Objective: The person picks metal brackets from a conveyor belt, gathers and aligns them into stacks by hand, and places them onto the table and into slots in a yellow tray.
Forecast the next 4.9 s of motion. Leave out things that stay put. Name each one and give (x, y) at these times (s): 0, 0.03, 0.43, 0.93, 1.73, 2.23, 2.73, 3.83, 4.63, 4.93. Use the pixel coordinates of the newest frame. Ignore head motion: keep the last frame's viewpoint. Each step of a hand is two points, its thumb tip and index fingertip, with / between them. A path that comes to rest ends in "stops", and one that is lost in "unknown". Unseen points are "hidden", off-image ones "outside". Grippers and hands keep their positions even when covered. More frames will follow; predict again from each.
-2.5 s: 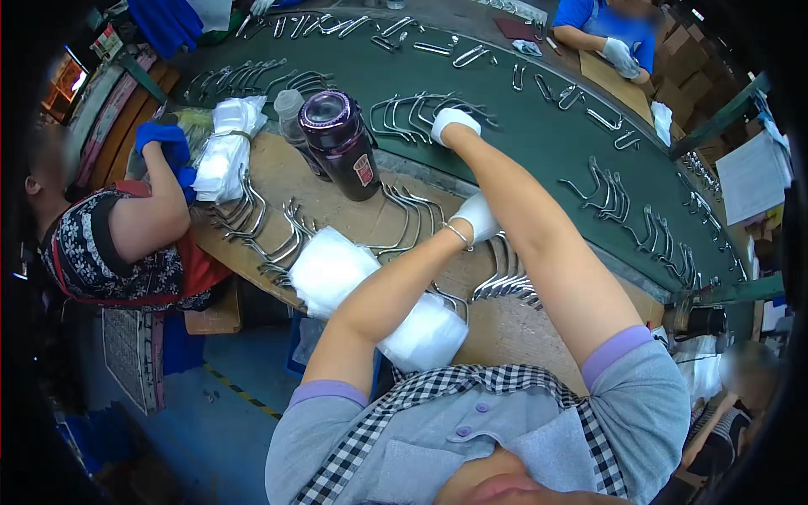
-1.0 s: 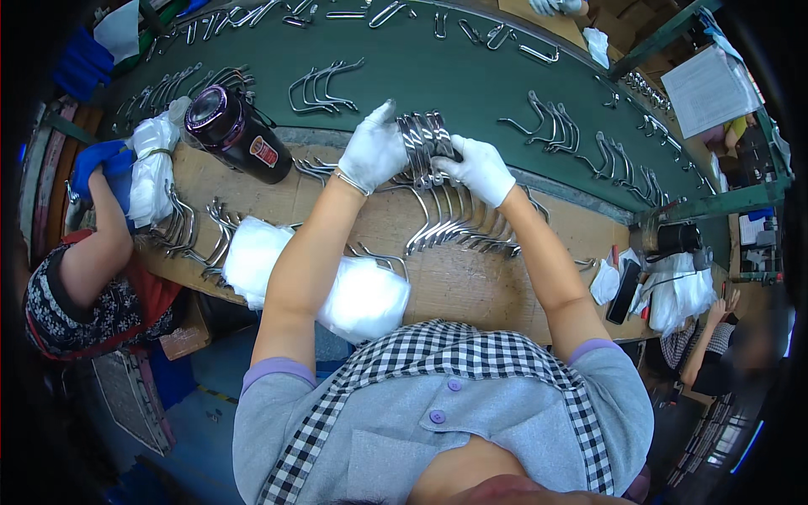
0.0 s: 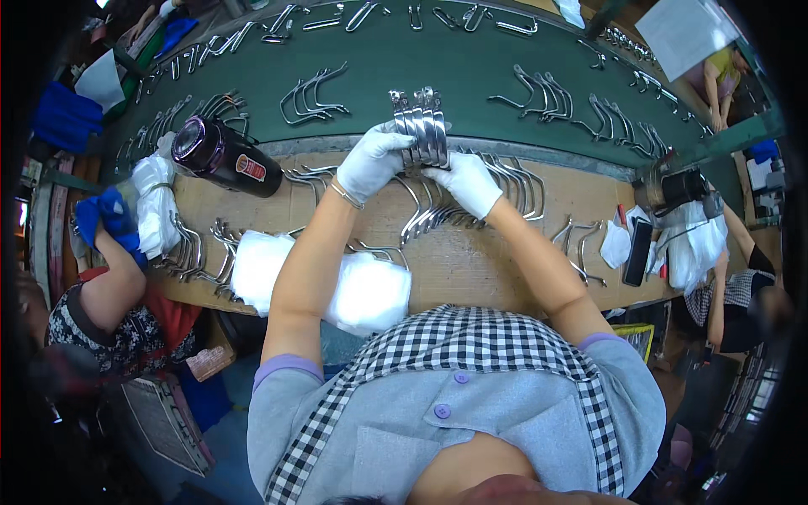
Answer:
bunch of curved metal brackets: (420, 128) (421, 127) (465, 151) (507, 194) (497, 171) (453, 136) (464, 142) (519, 84) stops
bunch of curved metal brackets: (311, 97) (311, 97) (311, 97) (311, 97) (311, 97) (311, 97) (311, 97) (354, 98) (424, 136) (425, 146)
left hand: (413, 133)/(436, 122) (416, 134)/(437, 123) (497, 177)/(499, 162) (562, 220)/(561, 201) (567, 213)/(570, 198) (498, 189)/(498, 175) (474, 199)/(477, 185) (441, 150)/(441, 148) (390, 113)/(425, 107) (397, 115)/(431, 111)
right hand: (428, 172)/(428, 164) (431, 172)/(431, 165) (518, 228)/(516, 210) (567, 279)/(572, 261) (543, 241)/(542, 228) (506, 194)/(475, 196) (463, 146)/(452, 138) (365, 116)/(373, 103) (446, 157)/(429, 141) (443, 175)/(449, 161)

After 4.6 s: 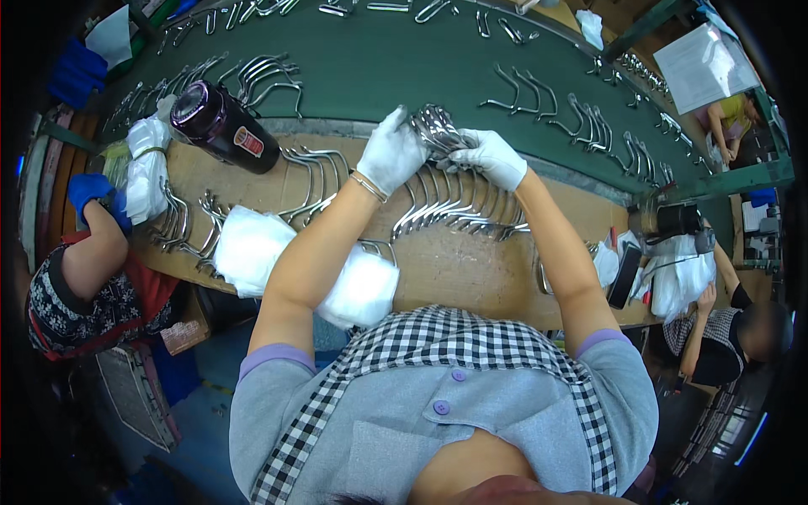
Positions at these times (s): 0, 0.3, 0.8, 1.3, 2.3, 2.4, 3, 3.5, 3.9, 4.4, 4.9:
bunch of curved metal brackets: (437, 131) (436, 142) (433, 119) (452, 130) (443, 94) (439, 93) (471, 85) stops
small pile of curved metal brackets: (550, 269) (550, 269) (550, 269) (550, 269) (550, 269) (550, 269) (550, 269) (558, 258) (556, 261) (549, 255) (508, 303)
left hand: (404, 103)/(439, 103) (412, 107)/(446, 108) (460, 152)/(465, 134) (466, 173)/(468, 156) (426, 139)/(420, 106) (428, 140)/(424, 107) (419, 136)/(417, 113) (422, 141)/(425, 124) (425, 138)/(425, 121) (422, 136)/(426, 121) (408, 120)/(410, 107)
right hand: (454, 155)/(439, 137) (448, 173)/(454, 160) (473, 168)/(476, 153) (464, 154)/(429, 160) (439, 71)/(441, 62) (444, 71)/(448, 62) (590, 228)/(596, 216) (542, 291)/(567, 278) (571, 286)/(565, 275) (556, 287)/(555, 280) (515, 354)/(515, 344)

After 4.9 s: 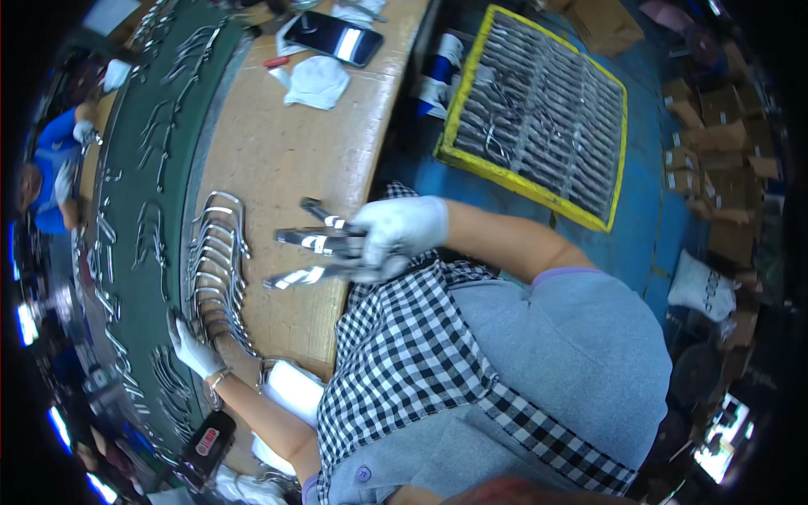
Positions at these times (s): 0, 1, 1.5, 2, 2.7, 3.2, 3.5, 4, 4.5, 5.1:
small pile of curved metal brackets: (326, 245) (552, 154) (527, 167) stops
curved metal bracket: hidden hidden (568, 111) (545, 96) (552, 114) (535, 115) hidden hidden hidden hidden
left hand: (177, 321)/(172, 310) (168, 334)/(164, 316) (190, 367)/(179, 348) (229, 338)/(222, 325) (289, 343)/(289, 329) (283, 343)/(281, 329) (289, 351)/(283, 337) (294, 335)/(289, 323) (285, 322)/(279, 311) (283, 326)/(277, 316)
right hand: (377, 265)/(362, 264) (535, 121)/(546, 130) (577, 118)/(571, 119) (544, 106)/(543, 93) (565, 127)/(563, 120) (542, 119)/(547, 117) (560, 92)/(573, 91) (370, 122)/(363, 112) (289, 177)/(284, 172) (284, 191)/(279, 186)

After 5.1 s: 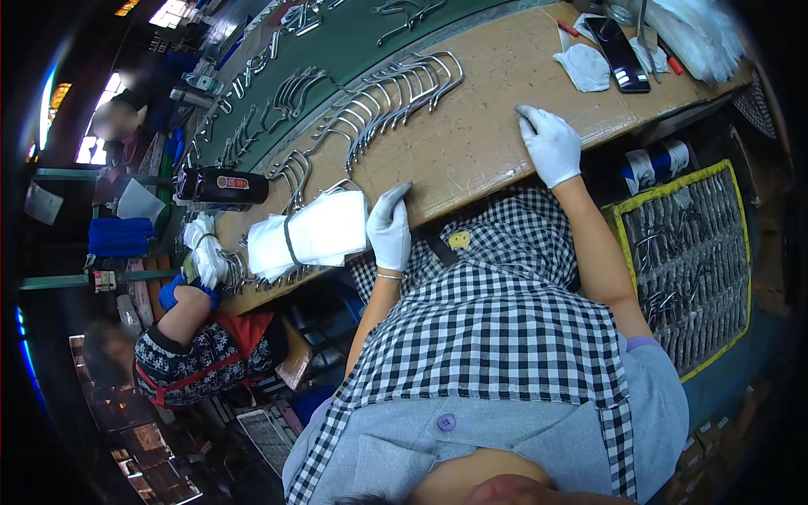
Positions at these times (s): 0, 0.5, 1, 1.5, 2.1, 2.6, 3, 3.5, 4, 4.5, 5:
bunch of curved metal brackets: (298, 92) (298, 92) (298, 92) (298, 92) (298, 92) (298, 92) (274, 80) (280, 66) (268, 74) (237, 103) (230, 113)
left hand: (402, 200)/(408, 188) (402, 203)/(408, 190) (407, 202)/(412, 190) (412, 206)/(419, 194) (415, 214)/(425, 199) (265, 127)/(268, 124) (284, 118)/(277, 127) (256, 104)/(265, 97) (276, 122)/(287, 112) (271, 102)/(282, 88) (253, 106)/(278, 81)
right hand: (525, 118)/(524, 111) (526, 121)/(526, 111) (531, 120)/(530, 112) (534, 121)/(535, 115) (529, 106)/(533, 101) (323, 77)/(339, 72) (322, 83)/(335, 79) (308, 98)/(316, 90) (319, 92)/(326, 93) (314, 109)/(315, 108) (325, 117)/(327, 113)

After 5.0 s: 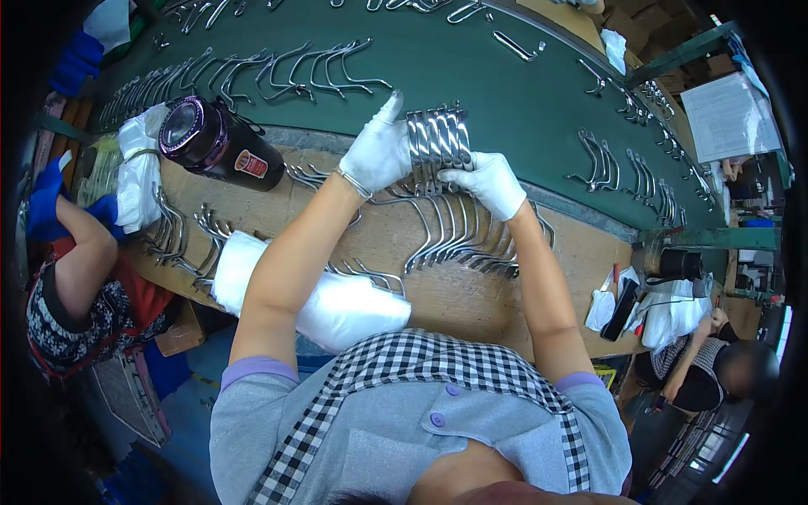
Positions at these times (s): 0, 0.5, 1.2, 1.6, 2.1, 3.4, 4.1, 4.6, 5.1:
bunch of curved metal brackets: (438, 143) (442, 144) (438, 132) (434, 131) (469, 174) (449, 165) (436, 160) (581, 281) (554, 418)
left hand: (401, 92)/(448, 102) (430, 151)/(464, 143) (445, 167)/(462, 142) (442, 163)/(452, 140) (459, 208)/(464, 195) (420, 162)/(426, 152) (439, 181)/(441, 173) (434, 171)/(440, 178) (394, 105)/(410, 102)
right hand: (445, 177)/(444, 168) (451, 194)/(454, 183) (469, 173)/(431, 183) (474, 195)/(431, 207) (476, 179)/(452, 168) (486, 161)/(482, 149) (533, 152)/(546, 119) (553, 311)/(548, 293) (558, 426)/(553, 430)

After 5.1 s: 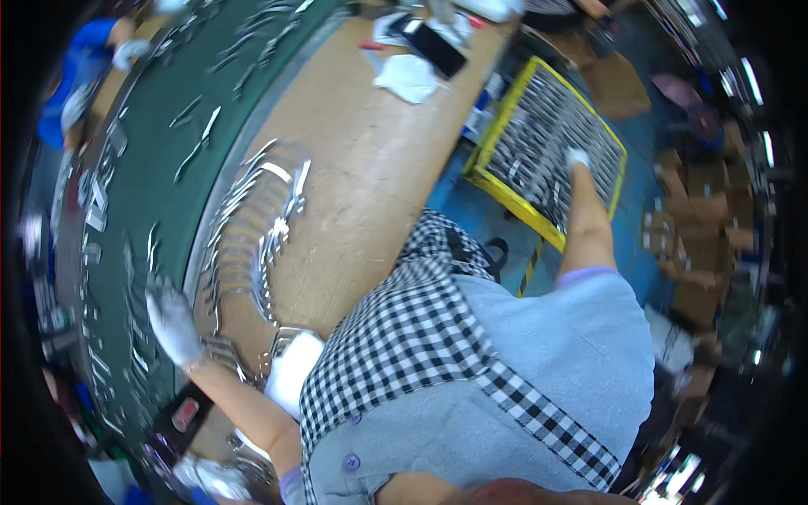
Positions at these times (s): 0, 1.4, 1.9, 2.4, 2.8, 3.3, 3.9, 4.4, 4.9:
bunch of curved metal brackets: (139, 284) (153, 263) (161, 257) (180, 266) (193, 259) (194, 258) (192, 257) (179, 259) (173, 259)
left hand: (154, 280)/(157, 259) (143, 322)/(145, 327) (150, 334)/(151, 323) (149, 304)/(147, 283) (161, 296)/(160, 271) (144, 306)/(142, 280) (144, 313)/(144, 276) (155, 324)/(147, 287) (176, 303)/(163, 269)
right hand: (579, 152)/(583, 158) (161, 282)/(162, 270) (167, 279)/(167, 279) (179, 285)/(171, 281) (191, 275)/(193, 252) (189, 272)/(181, 263) (191, 275)/(183, 267) (203, 249)/(200, 246) (173, 250)/(197, 292)

